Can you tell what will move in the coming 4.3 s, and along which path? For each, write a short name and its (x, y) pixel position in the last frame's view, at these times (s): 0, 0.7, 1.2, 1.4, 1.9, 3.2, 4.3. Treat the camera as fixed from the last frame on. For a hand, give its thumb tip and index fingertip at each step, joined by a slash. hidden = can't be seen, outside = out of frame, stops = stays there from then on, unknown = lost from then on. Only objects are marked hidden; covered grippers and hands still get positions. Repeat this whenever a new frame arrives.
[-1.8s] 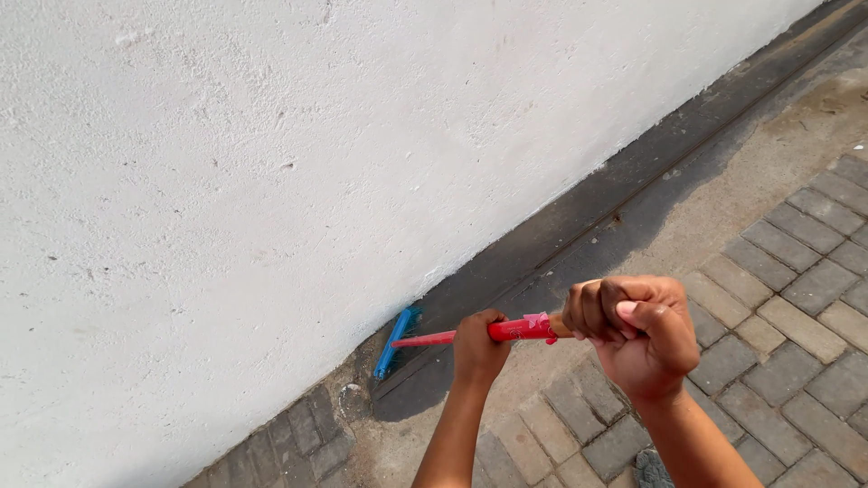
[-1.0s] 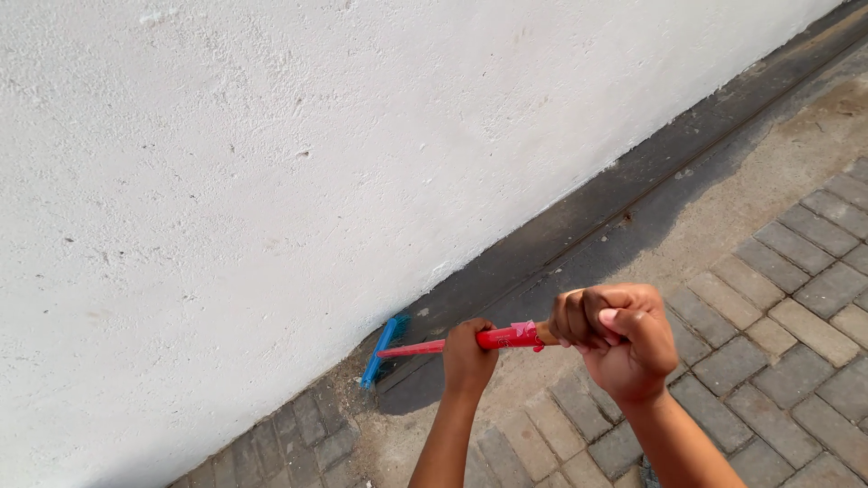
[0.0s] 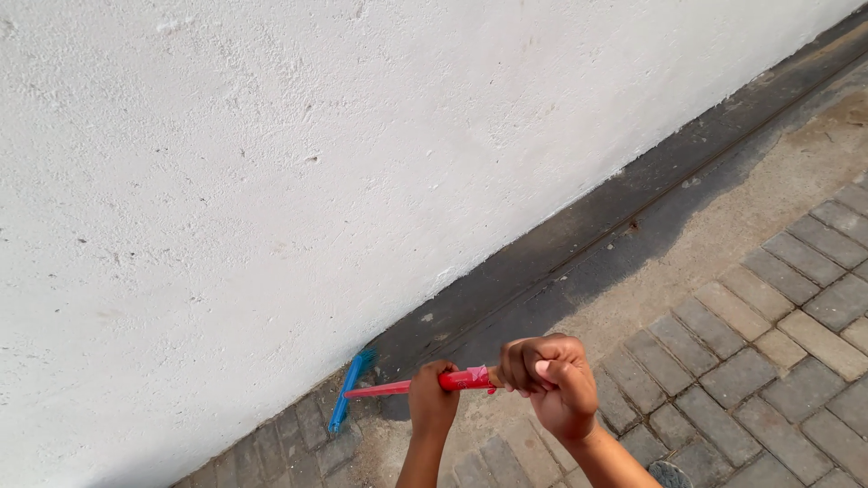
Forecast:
blue broom with red handle: (450, 381) (432, 392) (501, 337) (485, 339) (445, 338) (375, 271) (374, 267)
left hand: (454, 377)/(454, 371) (443, 386)/(439, 376) (505, 341)/(508, 333) (492, 342)/(493, 336) (454, 347)/(454, 336) (387, 304)/(391, 303) (389, 288)/(389, 288)
right hand: (544, 370)/(557, 386) (515, 378)/(529, 389) (670, 304)/(674, 328) (598, 308)/(609, 334) (556, 280)/(569, 303) (383, 172)/(403, 186) (375, 200)/(392, 210)

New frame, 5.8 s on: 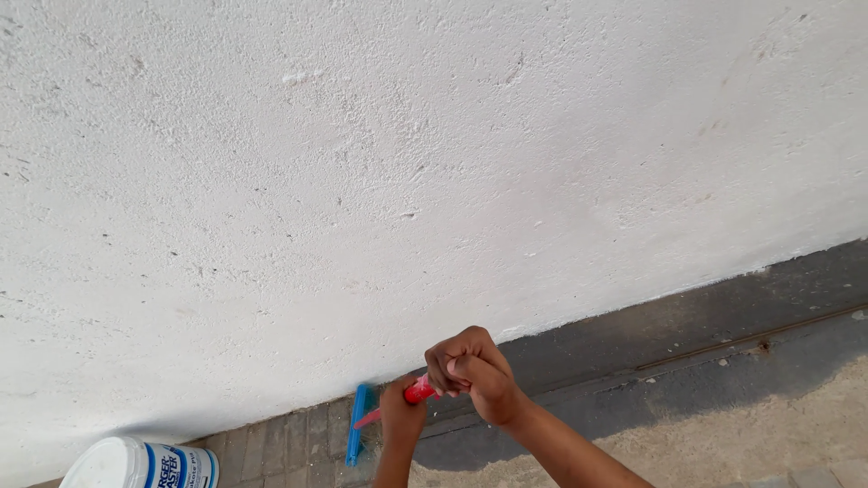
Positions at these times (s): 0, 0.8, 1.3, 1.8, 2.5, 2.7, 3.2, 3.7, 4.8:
blue broom with red handle: (414, 393) (390, 412) (386, 392) (404, 392) (411, 371) (411, 371) (414, 349) (388, 373) (378, 405)
left hand: (420, 394)/(423, 378) (410, 408)/(404, 393) (407, 395)/(407, 384) (421, 396)/(423, 385) (426, 375)/(429, 369) (424, 377)/(427, 374) (435, 350)/(435, 349) (398, 378)/(405, 356) (398, 402)/(399, 386)
right hand: (459, 372)/(480, 384) (421, 400)/(439, 410) (408, 370)/(426, 382) (426, 363)/(450, 380) (450, 327)/(472, 341) (456, 316)/(473, 342) (447, 288)/(472, 318) (461, 331)/(479, 345) (403, 397)/(422, 398)

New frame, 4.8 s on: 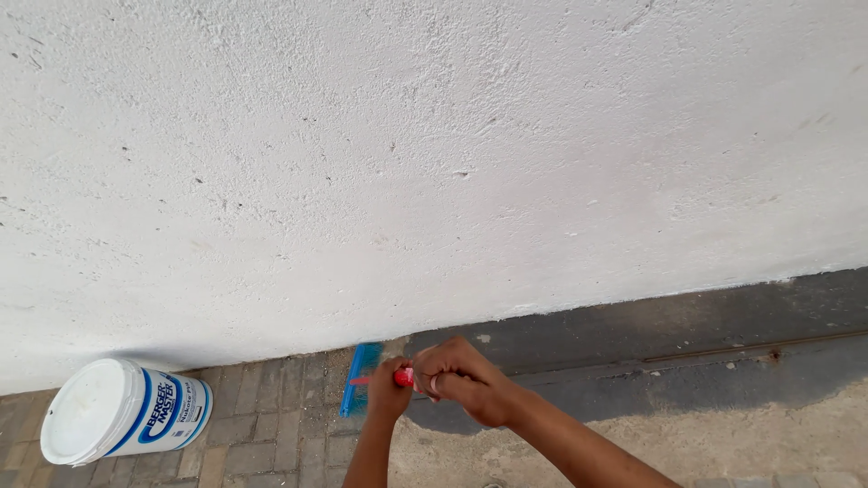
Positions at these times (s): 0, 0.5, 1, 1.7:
blue broom with red handle: (401, 377) (439, 350) (434, 352) (414, 346)
left hand: (413, 374)/(416, 359) (450, 349)/(456, 335) (446, 354)/(454, 333) (432, 347)/(442, 326)
right hand: (445, 377)/(464, 380) (503, 320)/(520, 334) (531, 326)/(557, 343) (488, 322)/(514, 336)

